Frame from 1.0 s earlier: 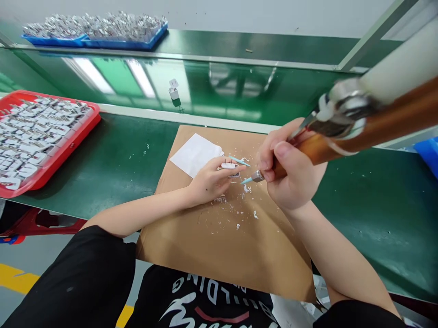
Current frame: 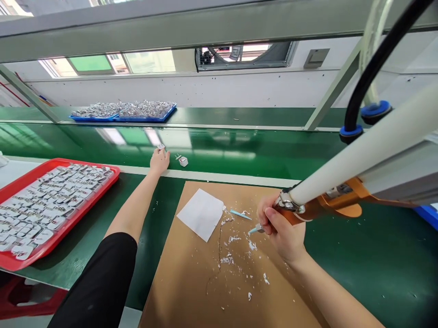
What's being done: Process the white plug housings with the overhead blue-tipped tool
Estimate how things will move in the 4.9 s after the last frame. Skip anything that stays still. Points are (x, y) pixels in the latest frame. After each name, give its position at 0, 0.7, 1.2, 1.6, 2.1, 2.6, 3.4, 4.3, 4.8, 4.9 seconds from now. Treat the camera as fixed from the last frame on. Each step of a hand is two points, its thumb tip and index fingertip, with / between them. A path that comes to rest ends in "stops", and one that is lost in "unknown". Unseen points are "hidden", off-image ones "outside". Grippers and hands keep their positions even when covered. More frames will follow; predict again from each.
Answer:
orange overhead tool with blue tip: (308, 208) (299, 209) (300, 208) (307, 207) (302, 225) (291, 241) (286, 244) stops
white plug housing: (162, 148) (159, 159) (154, 158) (139, 161) (223, 231) (229, 239) (233, 244) (233, 245) stops
left hand: (168, 152)/(165, 149) (161, 166)/(162, 158) (158, 163)/(153, 157) (145, 162)/(138, 157) (234, 237)/(230, 221) (237, 250)/(234, 226) (235, 252)/(230, 246) (239, 257)/(228, 249) (237, 260)/(229, 253) (237, 259)/(230, 253)
right hand: (265, 205)/(269, 214) (259, 213)/(262, 221) (261, 214)/(263, 221) (262, 213)/(264, 218) (253, 222)/(260, 229) (251, 232)/(260, 239) (247, 235)/(258, 240) (246, 235)/(257, 242) (243, 240)/(264, 245) (245, 238)/(265, 244)

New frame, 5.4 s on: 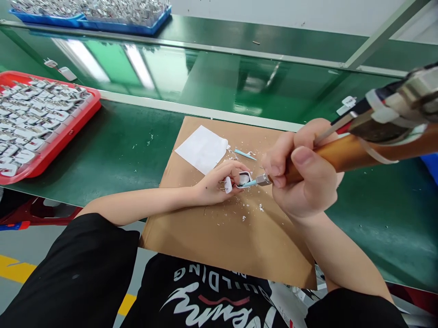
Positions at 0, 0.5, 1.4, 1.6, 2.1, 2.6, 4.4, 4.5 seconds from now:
orange overhead tool with blue tip: (366, 150) (367, 151) (368, 147) (369, 148) (369, 148) (368, 145) (357, 123) (360, 121)
white plug housing: (242, 180) (241, 181) (243, 180) (244, 179) (245, 177) (245, 180) (248, 69) (248, 69)
left hand: (245, 189)/(234, 186) (245, 190)/(236, 186) (242, 188)/(241, 181) (240, 187)/(249, 175) (240, 187)/(248, 174) (238, 188)/(242, 176) unknown
right hand: (288, 143)/(302, 164) (298, 139)/(300, 164) (293, 139)/(299, 162) (293, 138)/(300, 162) (292, 139)/(300, 163) (295, 136)/(299, 154) (300, 128)/(292, 141) (304, 127)/(296, 140)

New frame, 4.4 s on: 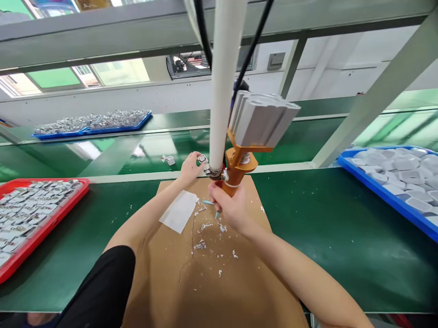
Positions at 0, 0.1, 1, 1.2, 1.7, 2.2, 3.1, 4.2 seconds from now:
orange overhead tool with blue tip: (236, 173) (235, 173) (228, 185) (227, 186) (227, 185) (226, 186) (223, 187) (226, 184)
right hand: (206, 183)/(212, 190) (207, 182)/(212, 189) (204, 188)/(208, 197) (204, 188)/(208, 198) (204, 188)/(208, 199) (203, 189)/(208, 200) (198, 188)/(207, 201) (202, 186)/(210, 198)

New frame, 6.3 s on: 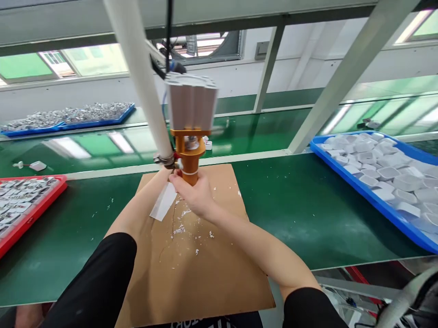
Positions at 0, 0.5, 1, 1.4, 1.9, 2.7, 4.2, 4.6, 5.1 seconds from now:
orange overhead tool with blue tip: (190, 164) (189, 164) (201, 158) (197, 162) (179, 168) (179, 170) (203, 154) (203, 158) (205, 158)
white plug housing: (208, 144) (199, 167) (191, 188) (186, 202) (187, 203) (186, 202) (169, 172) (169, 174) (173, 175)
right hand: (168, 175)/(177, 180) (172, 173)/(181, 179) (174, 168)/(182, 173) (174, 169)/(179, 176) (164, 170)/(173, 179) (167, 171)/(171, 178) (168, 179)/(171, 167) (173, 183)/(169, 169) (175, 186)/(169, 171)

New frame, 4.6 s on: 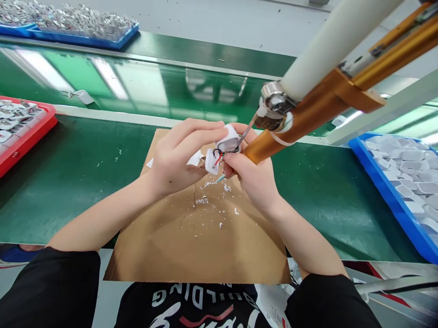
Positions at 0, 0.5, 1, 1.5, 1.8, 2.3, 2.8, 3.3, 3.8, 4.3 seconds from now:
orange overhead tool with blue tip: (291, 131) (294, 131) (293, 129) (292, 124) (293, 124) (293, 130) (292, 132) (291, 126) (289, 125) (289, 122)
white plug housing: (227, 142) (230, 146) (220, 135) (227, 134) (227, 133) (228, 138) (229, 144) (230, 137) (227, 137) (222, 132)
left hand: (227, 156)/(232, 135) (224, 160)/(233, 143) (217, 149)/(220, 122) (213, 145)/(227, 125) (214, 142)/(218, 143) (214, 151)/(211, 158) (221, 161)/(220, 169) (214, 150)/(223, 147) (215, 145)/(225, 138) (211, 136)/(219, 132)
right hand: (225, 156)/(221, 134) (226, 160)/(221, 137) (221, 141)/(221, 136) (219, 138)/(221, 122) (211, 149)/(220, 117) (208, 151)/(227, 133) (210, 154)/(220, 151) (210, 148)/(227, 130) (209, 153)/(220, 124) (215, 147)/(221, 119)

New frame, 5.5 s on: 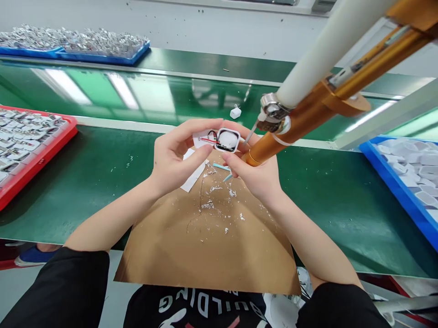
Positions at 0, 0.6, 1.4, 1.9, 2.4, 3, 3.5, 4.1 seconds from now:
white plug housing: (226, 140) (233, 143) (229, 145) (229, 147) (228, 147) (233, 140) (238, 138) (217, 156)
white plug housing: (235, 113) (235, 113) (235, 113) (235, 113) (235, 113) (177, 104) (171, 104) hidden
left hand: (213, 143)/(220, 120) (221, 149)/(226, 135) (220, 141)/(224, 138) (221, 143)/(225, 139) (217, 140)/(223, 138) (184, 111)/(178, 101) (179, 110)/(178, 107) (226, 162)/(222, 145)
right hand: (219, 153)/(223, 127) (225, 149)/(224, 133) (224, 150)/(224, 129) (225, 152)/(224, 127) (224, 152)/(222, 129) (232, 139)/(223, 137) (240, 133)/(233, 141) (227, 156)/(223, 156)

